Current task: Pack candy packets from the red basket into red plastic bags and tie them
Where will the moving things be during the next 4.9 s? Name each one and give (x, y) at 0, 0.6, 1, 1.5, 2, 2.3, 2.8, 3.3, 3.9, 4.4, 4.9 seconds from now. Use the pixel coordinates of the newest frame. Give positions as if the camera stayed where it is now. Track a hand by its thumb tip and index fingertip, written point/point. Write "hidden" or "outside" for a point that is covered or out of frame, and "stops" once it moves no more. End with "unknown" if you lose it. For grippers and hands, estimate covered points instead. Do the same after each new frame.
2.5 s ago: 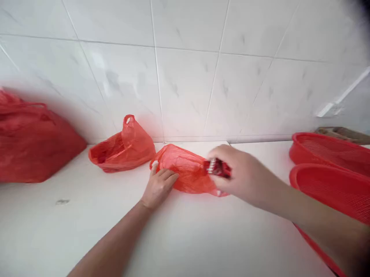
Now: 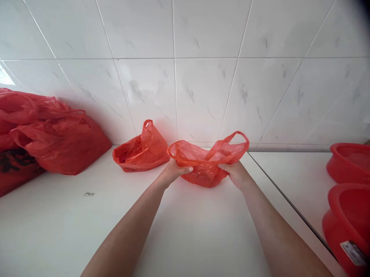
small red plastic bag: (205, 165) (205, 171) (202, 179) (201, 188) (205, 185) (203, 186) (203, 189) (202, 182) (199, 174) (193, 174) (193, 174)
right hand: (219, 161)/(217, 153) (225, 153)/(216, 154) (216, 154)/(209, 165) (197, 164)/(197, 162) (202, 164)/(203, 163) (205, 162)/(198, 165) (205, 170)/(200, 166) (212, 159)/(209, 156) (217, 165)/(219, 156) (200, 175)/(197, 163) (200, 175)/(194, 174)

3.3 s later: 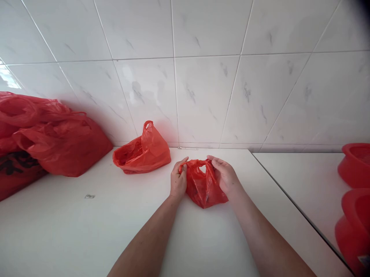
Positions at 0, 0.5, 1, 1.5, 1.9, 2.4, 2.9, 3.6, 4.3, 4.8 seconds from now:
small red plastic bag: (203, 185) (200, 176) (194, 176) (195, 176) (200, 175) (198, 177) (200, 177) (197, 183) (208, 190) (201, 189)
left hand: (185, 163)/(187, 158) (190, 171)/(182, 156) (198, 175)/(195, 173) (194, 176)/(194, 177) (203, 180)/(192, 161) (181, 167)/(186, 169) (188, 168)/(189, 163) (187, 167)/(187, 170) (210, 183)/(205, 174) (193, 169)/(192, 173)
right hand: (213, 161)/(211, 157) (220, 166)/(221, 158) (202, 177)/(199, 164) (202, 177)/(195, 176) (211, 165)/(206, 161) (220, 162)/(221, 162) (209, 166)/(207, 168) (201, 171)/(195, 171) (201, 171)/(199, 174) (207, 165)/(197, 172)

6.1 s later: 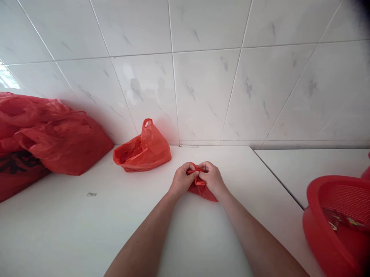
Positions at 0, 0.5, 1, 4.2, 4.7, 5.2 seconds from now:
left hand: (199, 172)/(194, 174) (197, 174)/(195, 174) (196, 174)/(191, 175) outside (139, 147)/(140, 145) (137, 142)/(134, 141)
right hand: (200, 173)/(199, 169) (202, 169)/(199, 170) (211, 168)/(214, 164) (212, 168)/(211, 169) stops

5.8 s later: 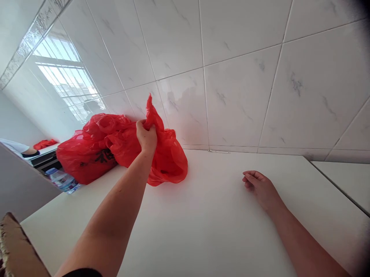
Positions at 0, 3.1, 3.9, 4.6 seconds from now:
small red plastic bag: (152, 115) (253, 191) (240, 174) (233, 173)
left hand: (152, 126)/(148, 121) (110, 162)/(103, 160) (230, 181)/(224, 170) (201, 167)/(203, 167)
right hand: (246, 174)/(244, 175) (246, 174)/(246, 175) (248, 171)/(248, 172) (274, 170)/(277, 169)

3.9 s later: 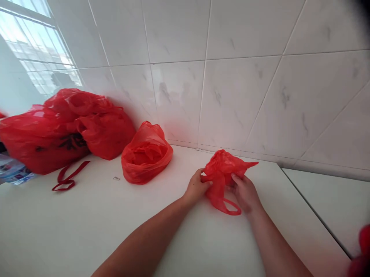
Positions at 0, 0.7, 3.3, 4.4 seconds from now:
small red plastic bag: (224, 175) (218, 174) (222, 182) (208, 187)
left hand: (215, 182)/(209, 170) (188, 166)/(189, 166) (195, 178)/(201, 176) (196, 178)/(201, 177)
right hand: (232, 173)/(232, 174) (255, 174)/(257, 173) unknown

